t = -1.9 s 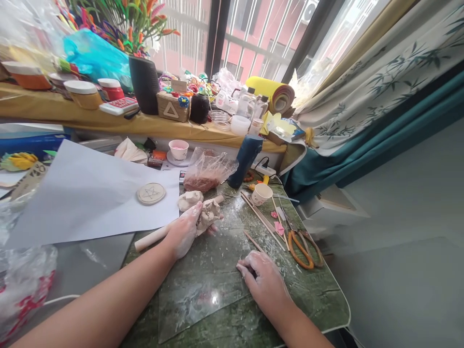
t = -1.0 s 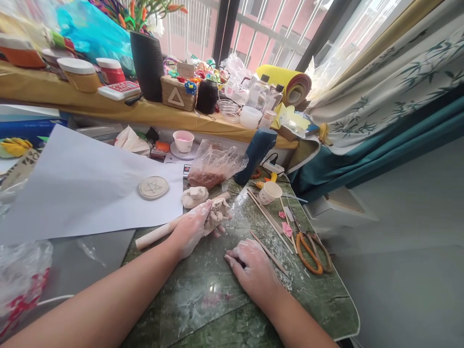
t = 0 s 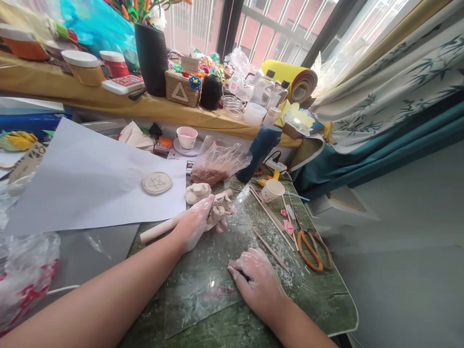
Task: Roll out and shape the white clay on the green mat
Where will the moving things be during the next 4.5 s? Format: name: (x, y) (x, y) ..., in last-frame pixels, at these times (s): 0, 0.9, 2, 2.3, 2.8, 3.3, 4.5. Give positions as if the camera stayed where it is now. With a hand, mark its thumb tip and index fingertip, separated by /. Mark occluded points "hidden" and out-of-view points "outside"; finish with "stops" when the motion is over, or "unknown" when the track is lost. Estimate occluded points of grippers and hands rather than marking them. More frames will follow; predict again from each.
large lump of white clay: (220, 208) (219, 211) (217, 208) (219, 208) (219, 207) (220, 208) (211, 217)
left hand: (216, 194)/(228, 200) (215, 194)/(226, 200) (215, 193)/(227, 200) (215, 194)/(228, 199) (215, 194)/(228, 201) (217, 194)/(228, 201) (214, 194)/(214, 217)
right hand: (234, 269)/(233, 279) (231, 246)/(234, 256) (226, 240)/(231, 247) (234, 248)/(236, 257) (242, 277)/(233, 276) (232, 277)/(226, 279) (230, 256)/(229, 227)

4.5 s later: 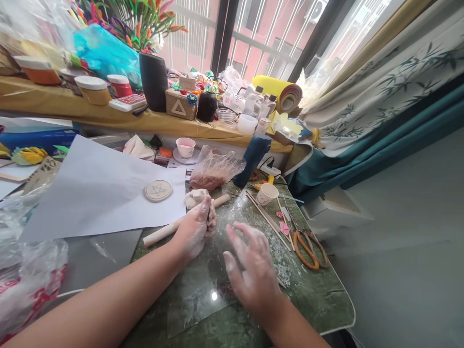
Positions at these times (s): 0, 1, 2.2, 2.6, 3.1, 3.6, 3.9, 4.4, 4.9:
large lump of white clay: (210, 218) (244, 236) (242, 241) (236, 241) (247, 256) (229, 244) hidden hidden hidden
left hand: (212, 197)/(213, 219) (242, 249)/(250, 233) (244, 245)/(235, 215) (239, 247)/(244, 224) (242, 256)/(248, 240) (245, 254)/(250, 225) (225, 213)/(224, 218) (211, 202)/(208, 199) (247, 263)/(258, 235)
right hand: (228, 255)/(227, 228) (251, 215)/(235, 219) (246, 221)/(236, 227) (241, 217)/(243, 231) unknown

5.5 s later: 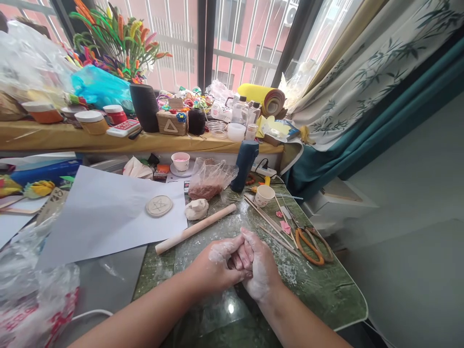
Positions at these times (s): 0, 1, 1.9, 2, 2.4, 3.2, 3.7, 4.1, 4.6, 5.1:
large lump of white clay: hidden (217, 248) (227, 252) (227, 250) (218, 252) (217, 262) (222, 253) (260, 204) (224, 250) (239, 242)
left hand: (249, 273)/(249, 266) (208, 213)/(214, 220) stops
right hand: (243, 228)/(253, 260) (215, 261)/(213, 236) (228, 263)/(223, 244) (230, 258)/(224, 241) (235, 263)/(229, 245) (222, 270)/(218, 252) (232, 263)/(229, 248) (256, 223)/(262, 202) (228, 261)/(226, 242) (248, 258)/(238, 241)

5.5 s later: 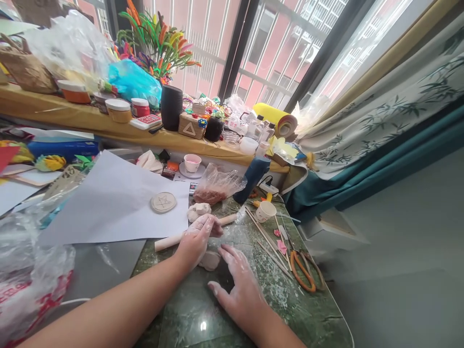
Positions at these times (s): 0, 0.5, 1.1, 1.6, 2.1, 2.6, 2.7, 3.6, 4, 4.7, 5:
large lump of white clay: (210, 260) (240, 245) (230, 263) (224, 262) (221, 263) (231, 254) (231, 256) (247, 231) (224, 256) (222, 259) (222, 262)
right hand: (216, 279)/(218, 249) (244, 245)/(239, 236) (244, 263)/(238, 256) (232, 269)/(225, 257) (219, 272)/(223, 249) (232, 263)/(229, 244) (233, 261)/(228, 244) (241, 248)/(242, 229) (221, 265)/(223, 241) (221, 268)/(222, 242) (223, 273)/(219, 254)

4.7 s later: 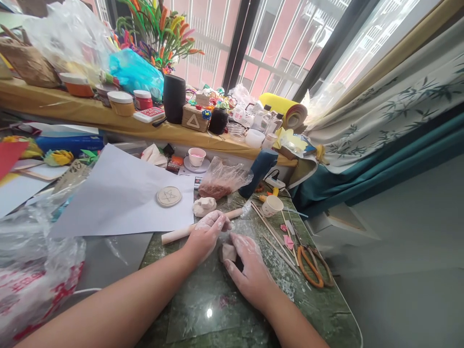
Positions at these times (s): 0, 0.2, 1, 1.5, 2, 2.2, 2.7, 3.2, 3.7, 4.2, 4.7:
large lump of white clay: (229, 253) (229, 257) (224, 271) (235, 250) (243, 239) (243, 242) (234, 248) (226, 263) (233, 250) (228, 252) (234, 245)
right hand: (228, 263)/(228, 236) (230, 268)/(226, 249) (224, 281)/(220, 257) (242, 252)/(241, 233) (240, 251)/(242, 238) (235, 253)/(235, 240) (233, 254)/(232, 240) (228, 273)/(222, 256) (235, 255)/(233, 241) (227, 261)/(222, 249) (233, 258)/(229, 248)

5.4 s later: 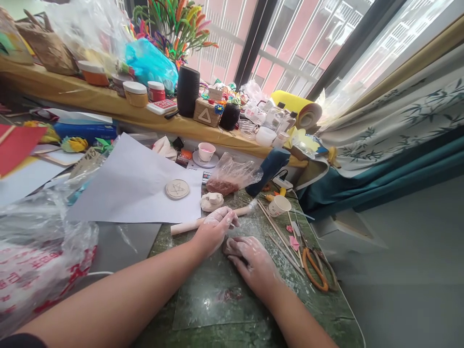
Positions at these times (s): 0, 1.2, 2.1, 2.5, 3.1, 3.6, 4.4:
large lump of white clay: (232, 248) (251, 237) (240, 273) (240, 259) (263, 262) (251, 260) (241, 282)
left hand: (235, 213)/(237, 224) (235, 213)/(237, 222) (239, 218)/(240, 230) (242, 219)/(239, 229) (243, 231)/(244, 236) (244, 232)/(242, 239) (233, 219)/(228, 227)
right hand: (234, 256)/(228, 246) (252, 242)/(249, 231) (241, 288)/(230, 266) (242, 268)/(233, 251) (258, 273)/(250, 255) (252, 272)/(245, 253) (239, 294)/(232, 273)

